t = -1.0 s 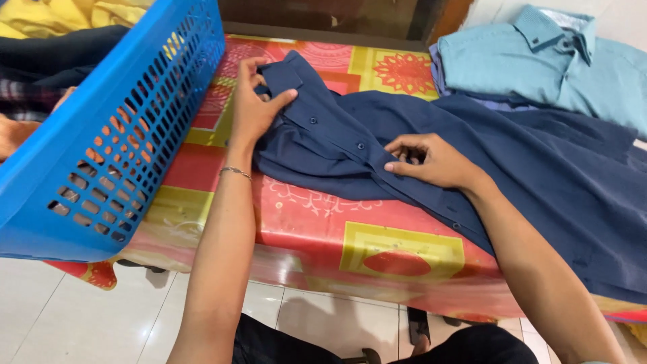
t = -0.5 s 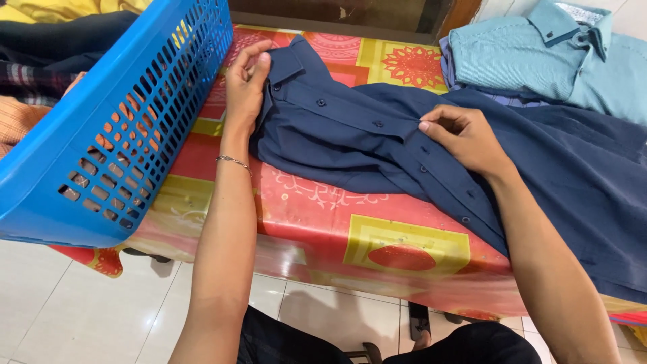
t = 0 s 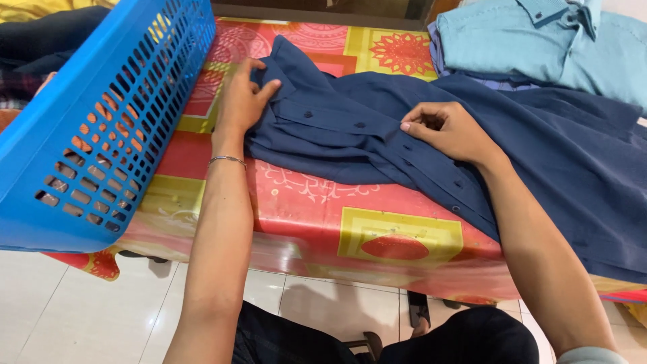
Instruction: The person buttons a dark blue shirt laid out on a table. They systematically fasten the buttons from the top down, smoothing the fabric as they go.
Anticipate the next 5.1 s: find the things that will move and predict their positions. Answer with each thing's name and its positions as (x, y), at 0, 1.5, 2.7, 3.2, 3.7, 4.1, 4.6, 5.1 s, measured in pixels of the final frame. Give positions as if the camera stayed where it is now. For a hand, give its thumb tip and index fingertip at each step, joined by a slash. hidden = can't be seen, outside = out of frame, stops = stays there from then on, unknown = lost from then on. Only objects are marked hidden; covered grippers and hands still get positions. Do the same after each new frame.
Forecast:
dark blue button-up shirt: (493, 138) (479, 128) (498, 133) (497, 133) stops
left hand: (275, 79)/(262, 68) (401, 162)/(387, 144) (405, 164)/(390, 150) (410, 166)/(402, 158) (411, 163)/(401, 159) (413, 161)/(401, 158) stops
right hand: (403, 126)/(400, 130) (418, 171)/(415, 152) (420, 162)/(416, 153) (425, 158)/(414, 151) (424, 161)/(415, 152) (423, 167)/(416, 156) (418, 171)/(414, 162) (424, 170)/(416, 163)

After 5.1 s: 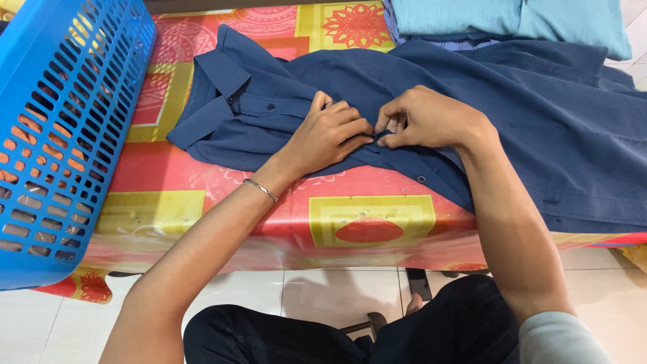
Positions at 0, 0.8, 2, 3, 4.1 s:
dark blue button-up shirt: (451, 95) (450, 96) (450, 95) (451, 92) (453, 111)
right hand: (389, 145)/(380, 139) (379, 145)/(382, 142) (381, 145)/(387, 141) (380, 133)/(387, 128) (378, 143)/(383, 150)

